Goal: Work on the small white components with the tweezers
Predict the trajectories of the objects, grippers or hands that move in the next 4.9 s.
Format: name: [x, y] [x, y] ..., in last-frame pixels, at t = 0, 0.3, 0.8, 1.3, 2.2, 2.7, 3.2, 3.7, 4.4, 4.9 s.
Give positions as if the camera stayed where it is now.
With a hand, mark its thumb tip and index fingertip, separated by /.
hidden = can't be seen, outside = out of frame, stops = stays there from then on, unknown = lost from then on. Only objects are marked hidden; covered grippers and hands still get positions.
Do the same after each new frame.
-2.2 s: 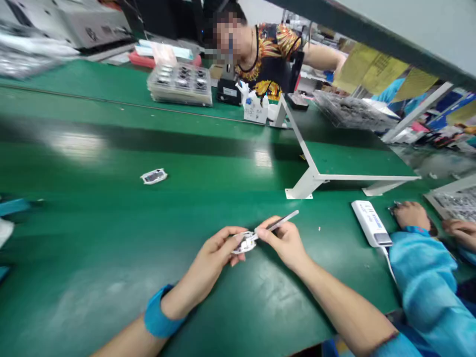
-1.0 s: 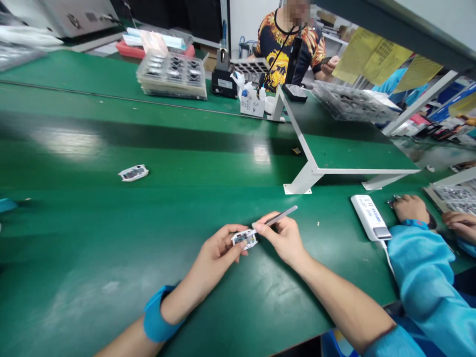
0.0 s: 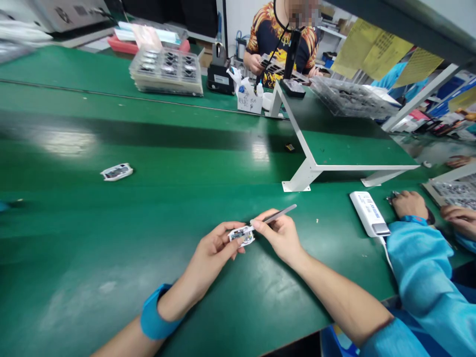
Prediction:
left hand: [247, 237]/[245, 228] [249, 237]/[246, 228] [246, 230]/[245, 230] [239, 228]/[245, 227] [244, 235]/[247, 229] [245, 237]/[248, 230] [244, 238]/[247, 229] [246, 236]/[248, 231] [244, 233]/[247, 231] [241, 229]/[244, 233]

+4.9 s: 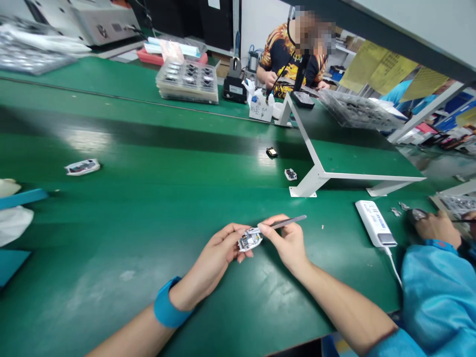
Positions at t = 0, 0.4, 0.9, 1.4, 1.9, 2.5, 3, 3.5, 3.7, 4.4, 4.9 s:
metal tweezers: [282, 224] [279, 226] [281, 236] [280, 227] [281, 226] [279, 228] [279, 227] [278, 226] [275, 230] [273, 229] [281, 213]
small white plastic component: [250, 240] [250, 243] [247, 244] [248, 244] [250, 245] [249, 245] [249, 245] [249, 242] [249, 243] [246, 242] [241, 221]
left hand: [251, 229]/[253, 233] [252, 229]/[252, 237] [253, 231]/[251, 238] [251, 232]/[251, 238] [252, 233]/[253, 240] [254, 234]/[252, 241] [254, 234]/[252, 242] [254, 234]/[255, 236] [254, 236]/[254, 237] [251, 234]/[250, 238] [252, 225]/[244, 215]
right hand: [260, 226]/[263, 226] [258, 230]/[260, 229] [257, 237]/[259, 239] [260, 232]/[262, 232] [261, 230]/[263, 230] [259, 234]/[261, 234] [258, 233]/[260, 234] [258, 230]/[259, 230] [255, 232]/[256, 234] [255, 232]/[254, 235] [267, 212]/[267, 213]

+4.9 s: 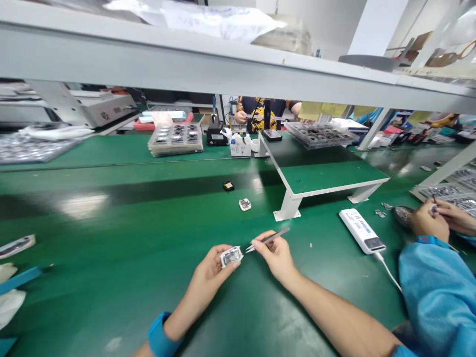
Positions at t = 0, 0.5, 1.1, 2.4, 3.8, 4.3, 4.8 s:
metal tweezers: [268, 240] [261, 243] [257, 244] [263, 258] [264, 256] [266, 253] [267, 250]
small white plastic component: [231, 257] [213, 203] [195, 207] stops
small white plastic component: [245, 204] [245, 204] [242, 203] [225, 274] [230, 272] stops
left hand: [241, 259]/[234, 250] [220, 201]/[214, 197] [241, 210]/[236, 194] [249, 283]/[246, 260] [249, 277]/[249, 258] [242, 270]/[249, 262] [240, 269]/[249, 263]
right hand: [253, 242]/[255, 243] [246, 247]/[247, 248] [242, 250]/[244, 250] [243, 267]/[246, 266] [245, 264]/[247, 265] [247, 262]/[249, 262] [248, 259]/[252, 259]

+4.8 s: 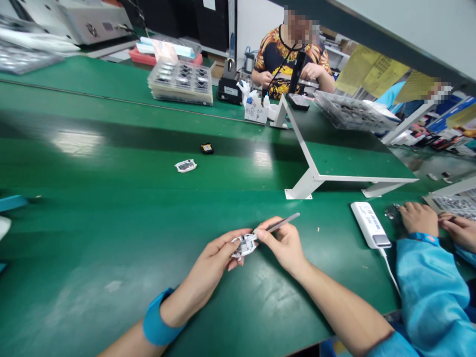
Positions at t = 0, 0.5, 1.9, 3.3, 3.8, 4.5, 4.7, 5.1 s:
left hand: [246, 239]/[253, 234] [249, 240]/[253, 234] [253, 246]/[254, 233] [247, 237]/[247, 235] [241, 235]/[249, 234] [247, 240]/[249, 232] stops

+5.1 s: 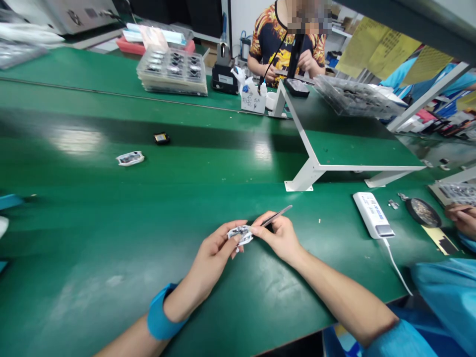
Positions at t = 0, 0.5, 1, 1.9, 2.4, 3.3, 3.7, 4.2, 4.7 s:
metal tweezers: [271, 220] [268, 221] [272, 226] [271, 241] [279, 242] [277, 221] [274, 225] [271, 227] [275, 224]
left hand: [246, 234]/[247, 225] [246, 234]/[248, 224] [244, 228]/[242, 218] [241, 226]/[238, 218] [243, 227]/[241, 219] [249, 232]/[246, 225] [243, 229]/[250, 227] stops
right hand: [249, 228]/[253, 229] [247, 230]/[252, 231] [249, 232]/[251, 229] [247, 238]/[243, 239] [257, 231]/[253, 233] [258, 226]/[260, 223] [251, 231]/[253, 231] [249, 231]/[250, 233] [252, 229]/[253, 231]

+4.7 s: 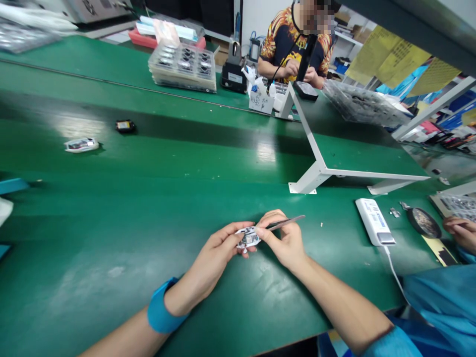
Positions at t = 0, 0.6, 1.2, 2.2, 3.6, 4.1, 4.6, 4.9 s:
metal tweezers: [279, 224] [276, 224] [277, 220] [277, 220] [281, 225] [280, 224] [282, 232] [280, 236]
right hand: [257, 228]/[257, 230] [254, 228]/[256, 230] [256, 225]/[259, 226] [256, 226]/[260, 226] [257, 228]/[258, 229] [256, 228]/[258, 228] [255, 235]/[257, 236] [253, 238]/[254, 241]

